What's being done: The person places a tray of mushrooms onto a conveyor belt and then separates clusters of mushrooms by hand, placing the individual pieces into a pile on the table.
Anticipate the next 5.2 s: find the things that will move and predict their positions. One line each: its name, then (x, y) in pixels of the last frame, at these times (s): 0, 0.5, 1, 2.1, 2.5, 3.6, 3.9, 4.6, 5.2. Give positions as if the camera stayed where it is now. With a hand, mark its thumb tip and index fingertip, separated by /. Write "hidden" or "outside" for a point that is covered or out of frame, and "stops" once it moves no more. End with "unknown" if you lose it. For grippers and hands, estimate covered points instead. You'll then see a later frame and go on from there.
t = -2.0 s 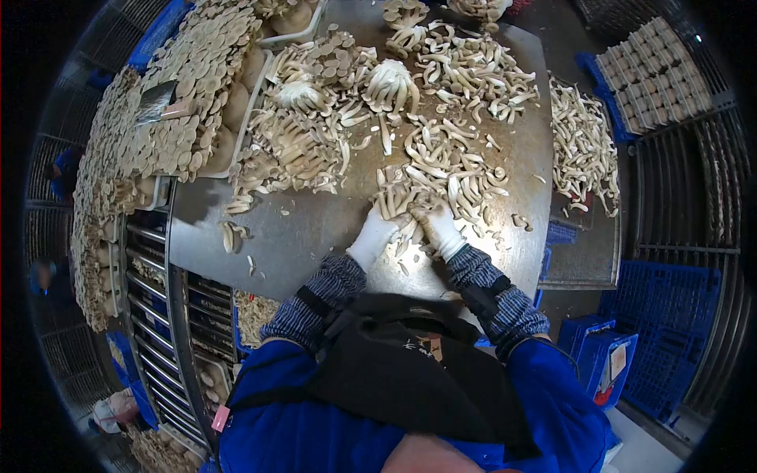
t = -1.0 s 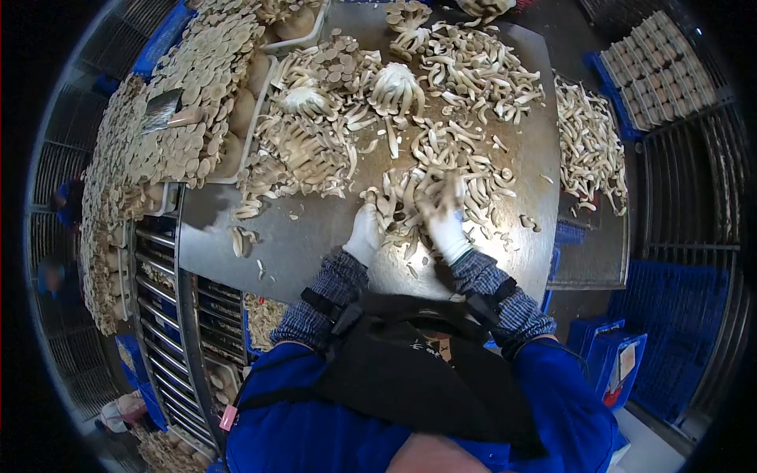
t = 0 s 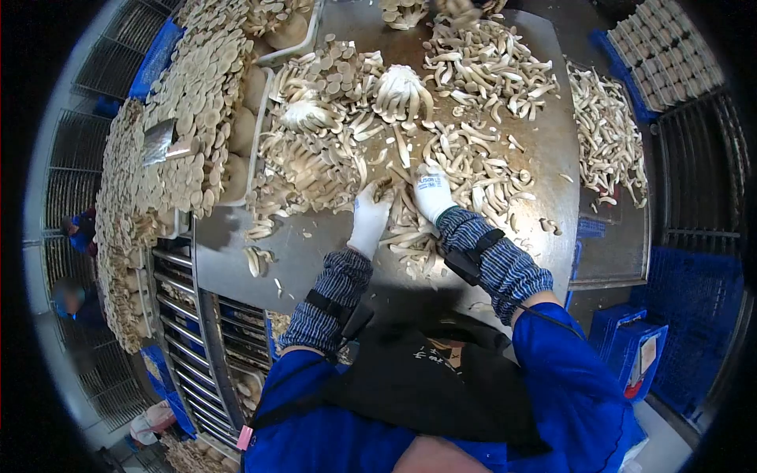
large mushroom cluster with white base: (402, 93) (404, 87) (391, 102) (389, 185) (382, 193) (396, 195) (376, 199) (404, 197) (424, 214)
left hand: (390, 188)/(388, 178) (420, 96)/(434, 86) (381, 85)/(371, 67) (437, 228)/(436, 211) (388, 228)/(355, 203) (407, 210)/(406, 195) (399, 220)/(397, 203) (414, 214)/(410, 202) (429, 218)/(432, 219)
right hand: (418, 188)/(418, 177) (401, 239)/(397, 210) (449, 198)/(449, 177) (476, 186)/(473, 185) (447, 169)/(447, 148) (447, 212)/(445, 201) (438, 228)/(440, 207) (447, 207)/(443, 208) (437, 215)/(437, 213)

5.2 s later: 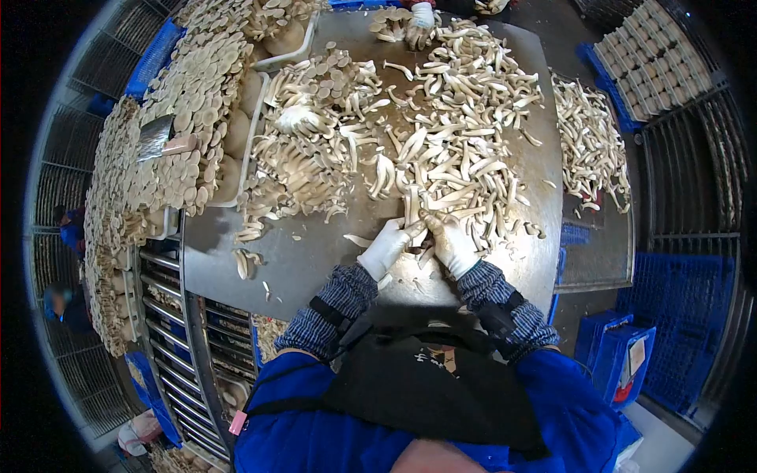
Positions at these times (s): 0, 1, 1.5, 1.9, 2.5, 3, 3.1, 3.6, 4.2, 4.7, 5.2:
broad brown mushroom cluster: (307, 175) (307, 175) (307, 175) (307, 175) (307, 175) (299, 169) (303, 171) (367, 185) (360, 194) stops
left hand: (417, 220)/(420, 221) (382, 182)/(382, 157) (385, 193)/(381, 165) (392, 198)/(391, 193) (402, 211)/(395, 184) (318, 204)/(300, 164) (316, 195)/(304, 157) (375, 196)/(368, 174) (405, 217)/(399, 196) (388, 205)/(391, 201) (391, 207)/(398, 206)
right hand: (425, 216)/(425, 215) (409, 140)/(414, 123) (424, 157)/(438, 138) (423, 207)/(421, 209) (426, 214)/(427, 205) (381, 247)/(372, 232) (395, 222)/(386, 210) (399, 203)/(405, 182) (438, 201)/(435, 195) (419, 206)/(415, 198) (414, 217)/(429, 189)

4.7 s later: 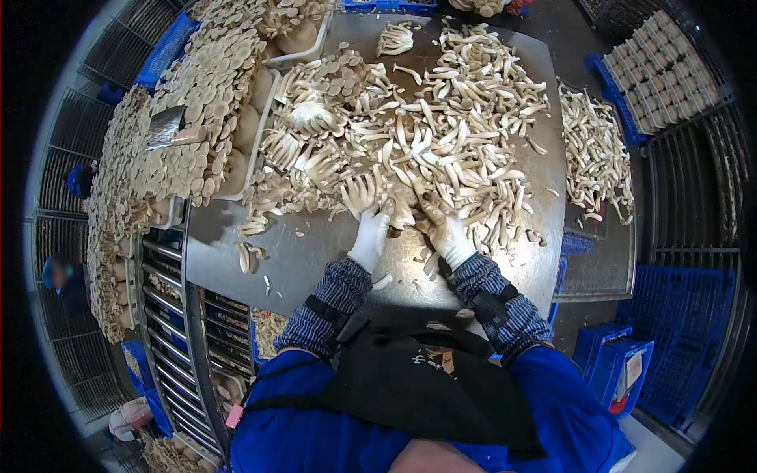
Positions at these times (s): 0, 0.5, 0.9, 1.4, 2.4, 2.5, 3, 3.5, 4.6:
broad brown mushroom cluster: (364, 192) (364, 192) (366, 194) (390, 172) hidden hidden hidden hidden hidden
left hand: (392, 205)/(395, 202) (395, 207)/(402, 207) (389, 206)/(363, 186) (381, 205)/(378, 196) (376, 185)/(390, 182) (386, 201)/(397, 200) (382, 207)/(383, 193) (397, 216)/(391, 199) (390, 221)/(397, 216)
right hand: (422, 208)/(419, 199) (417, 218)/(433, 191) (503, 247)/(503, 238) (493, 283)/(506, 263) (391, 184)/(397, 169) (401, 198)/(411, 173) (428, 208)/(423, 210) (412, 215)/(413, 202) (425, 212)/(425, 211)

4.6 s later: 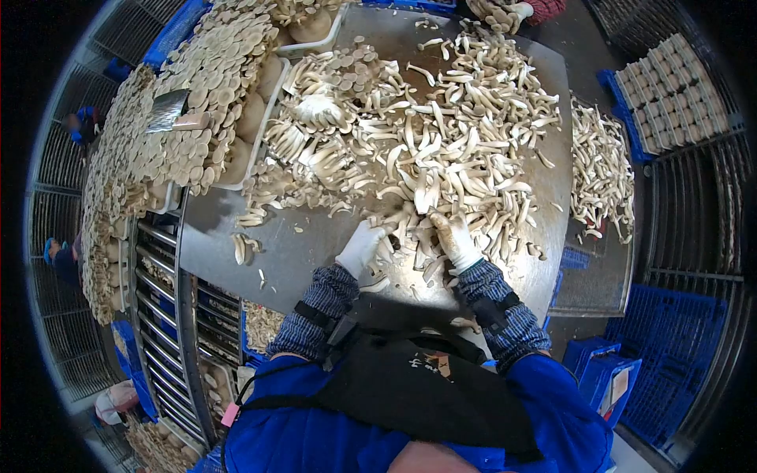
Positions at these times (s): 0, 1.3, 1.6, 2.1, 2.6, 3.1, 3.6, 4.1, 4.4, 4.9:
small clump of mushroom stems: (244, 248) (244, 248) (247, 242) (347, 209) hidden hidden hidden hidden hidden hidden
pale long-stemmed mushroom cluster: (331, 163) (331, 163) (331, 163) (331, 163) (331, 163) (325, 159) (386, 200) (415, 211) (403, 211) hidden
left hand: (393, 225)/(401, 221) (289, 229)/(260, 221) (257, 243)/(243, 244) (349, 216)/(346, 204) (262, 223)/(255, 208) (323, 215)/(314, 202) (386, 220)/(372, 188) (417, 223)/(416, 190) (405, 198)/(403, 185) (397, 213)/(382, 200)
right hand: (429, 219)/(429, 217) (560, 301)/(554, 300) (560, 320)/(559, 325) (417, 278)/(412, 259) (405, 208)/(395, 189) (335, 180)/(318, 154) (394, 219)/(384, 213) (422, 236)/(426, 238) (416, 214)/(419, 197) (424, 219)/(439, 207)

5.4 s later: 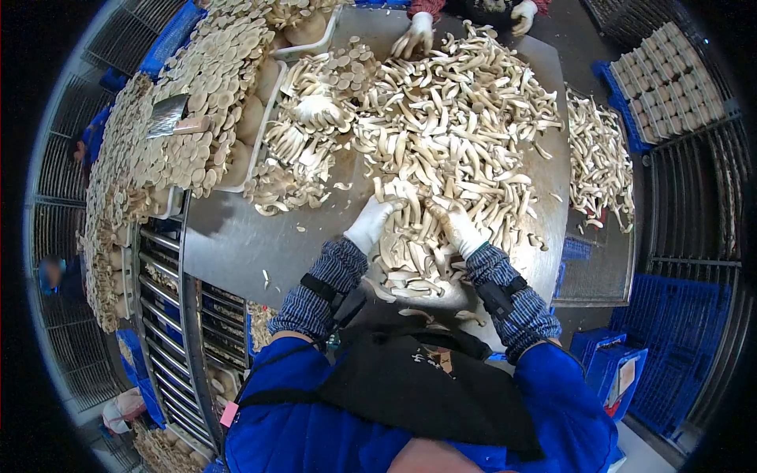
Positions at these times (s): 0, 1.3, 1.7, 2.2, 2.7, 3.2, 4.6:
left hand: (403, 202)/(408, 192) (354, 186)/(358, 197) (348, 194)/(344, 187) (388, 230)/(384, 217) (399, 210)/(404, 197) (329, 165)/(310, 144) (270, 206)/(252, 198)
right hand: (427, 206)/(429, 203) (413, 204)/(422, 182) (402, 197)/(407, 188) (445, 173)/(454, 148) (412, 198)/(422, 181) (434, 180)/(441, 179) (563, 318)/(559, 322)

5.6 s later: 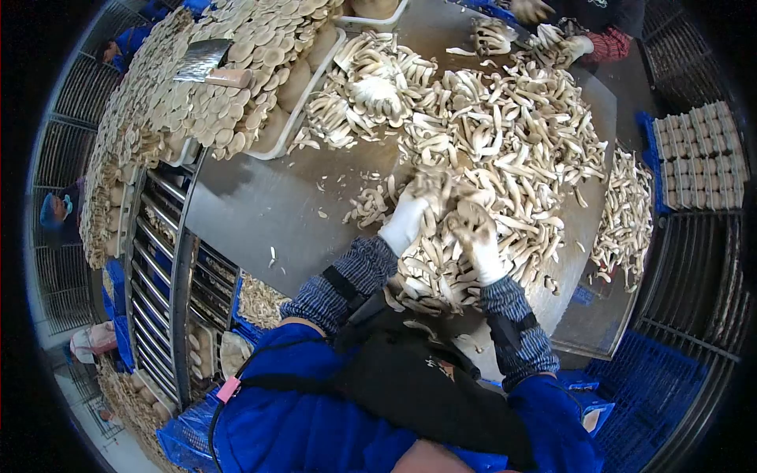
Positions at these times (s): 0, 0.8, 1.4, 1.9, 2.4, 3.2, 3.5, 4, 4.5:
brown-capped mushroom cluster: (433, 190) (458, 235) hidden hidden hidden hidden hidden hidden hidden
compact beige mushroom cluster: hidden (398, 187) (398, 187) (398, 187) (394, 178) (404, 175) (449, 219) (440, 230) (439, 226)
left hand: (436, 193)/(436, 175) (431, 221)/(434, 198) (435, 250)/(448, 226) (425, 201)/(418, 185) (399, 209)/(399, 186) (399, 187)/(374, 161) (440, 227)/(428, 195) (416, 221)/(431, 215) (441, 227)/(434, 206)
right hand: (454, 228)/(454, 217) (486, 234)/(489, 230) (462, 241)/(477, 217) (508, 217)/(514, 214) (450, 219)/(453, 200) (453, 219)/(457, 204) (461, 210)/(466, 200) (479, 213)/(484, 200) (456, 227)/(458, 221)

